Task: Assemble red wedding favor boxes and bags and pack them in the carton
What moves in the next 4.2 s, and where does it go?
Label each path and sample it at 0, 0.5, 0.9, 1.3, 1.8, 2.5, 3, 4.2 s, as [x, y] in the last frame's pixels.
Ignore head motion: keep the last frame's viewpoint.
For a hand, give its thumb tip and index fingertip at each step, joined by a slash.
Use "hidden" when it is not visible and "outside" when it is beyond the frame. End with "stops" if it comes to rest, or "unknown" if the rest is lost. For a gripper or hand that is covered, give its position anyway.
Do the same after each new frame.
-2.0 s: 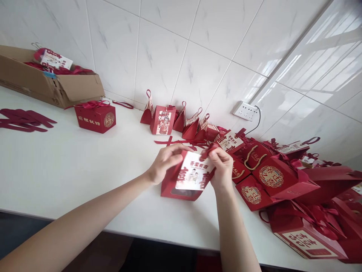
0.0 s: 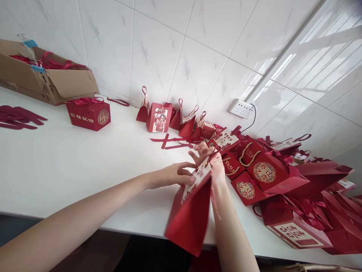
red favor bag with white bride-and-groom card: [191, 208] [190, 164] [187, 171] [178, 153] [181, 172] [181, 172] [181, 175] hidden
left hand: [199, 179]/[203, 171] [191, 163]/[182, 158] [188, 158]/[184, 162] [184, 157]/[188, 144] [185, 157]/[184, 139] [187, 154]/[182, 154] [190, 160]/[188, 160] unknown
right hand: [215, 153]/[209, 156] [219, 151]/[211, 140] [208, 147]/[208, 148] [184, 158]/[196, 142] [195, 152]/[194, 152] [193, 154]/[195, 153] [202, 150]/[199, 139] unknown

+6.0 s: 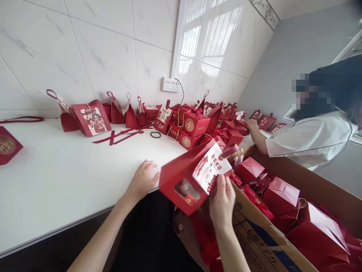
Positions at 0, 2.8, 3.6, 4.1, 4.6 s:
red favor bag with white bride-and-groom card: [192, 178] outside outside outside hidden
right hand: [218, 173]/[210, 172] outside outside outside [206, 160]/[204, 158]

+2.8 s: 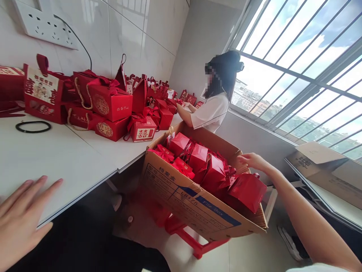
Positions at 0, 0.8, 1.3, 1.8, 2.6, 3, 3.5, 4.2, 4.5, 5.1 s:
red favor bag with white bride-and-groom card: [247, 192] [239, 191] [238, 190] hidden hidden hidden hidden hidden hidden hidden
right hand: [241, 149]/[244, 153] [235, 168]/[232, 166] [233, 166]/[231, 166] [131, 153]/[131, 150] outside outside outside outside outside outside

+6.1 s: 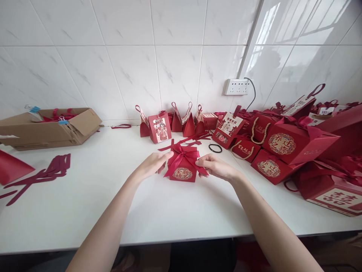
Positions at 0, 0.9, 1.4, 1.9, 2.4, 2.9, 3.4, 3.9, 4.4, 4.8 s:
square red favor box with gold emblem and ribbon bow: [183, 165] [182, 172] [182, 172] [182, 171] [182, 172] [182, 171] [182, 173] [183, 174] [190, 176] [194, 180]
right hand: [193, 163]/[206, 172] [221, 148]/[227, 154] [259, 145]/[252, 158] [199, 153]/[205, 168] [199, 163]/[202, 170] [195, 161]/[203, 165] [198, 156]/[209, 166] [200, 164]/[211, 168] [208, 162]/[213, 168] [190, 157]/[190, 164]

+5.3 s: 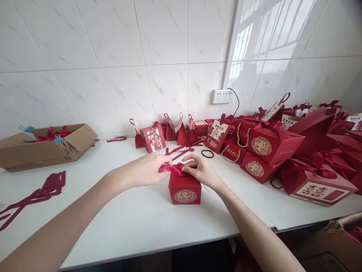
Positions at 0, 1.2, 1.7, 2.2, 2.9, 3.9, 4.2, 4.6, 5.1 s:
square red favor box with gold emblem and ribbon bow: [185, 187] [186, 186] [185, 185] [187, 180] stops
left hand: [169, 173]/[168, 173] [181, 160]/[178, 161] [186, 165]/[185, 167] [186, 160]/[187, 165] [184, 158]/[185, 163] [179, 160]/[182, 167] [175, 163]/[175, 172] [180, 162]/[176, 169] [179, 161]/[176, 167]
right hand: [182, 168]/[183, 163] [182, 167]/[181, 169] [185, 162]/[184, 165] [188, 159]/[186, 161] [189, 161]/[187, 165] [193, 160]/[191, 166] [195, 160]/[195, 166] [187, 163]/[196, 168] [190, 159]/[192, 169]

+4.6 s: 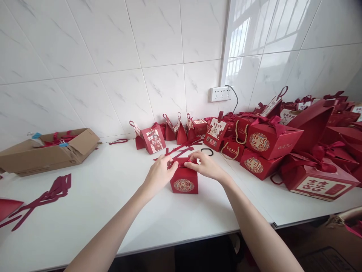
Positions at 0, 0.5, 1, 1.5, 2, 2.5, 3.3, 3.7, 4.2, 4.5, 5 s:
right hand: [184, 162]/[193, 166] [187, 158]/[190, 167] [187, 158]/[191, 168] [188, 159]/[193, 167] [188, 161]/[193, 167] [190, 168]/[192, 170] [191, 164]/[186, 165] [193, 165]/[188, 167] [195, 166]/[187, 168] [195, 167]/[188, 171] [196, 167]/[189, 171]

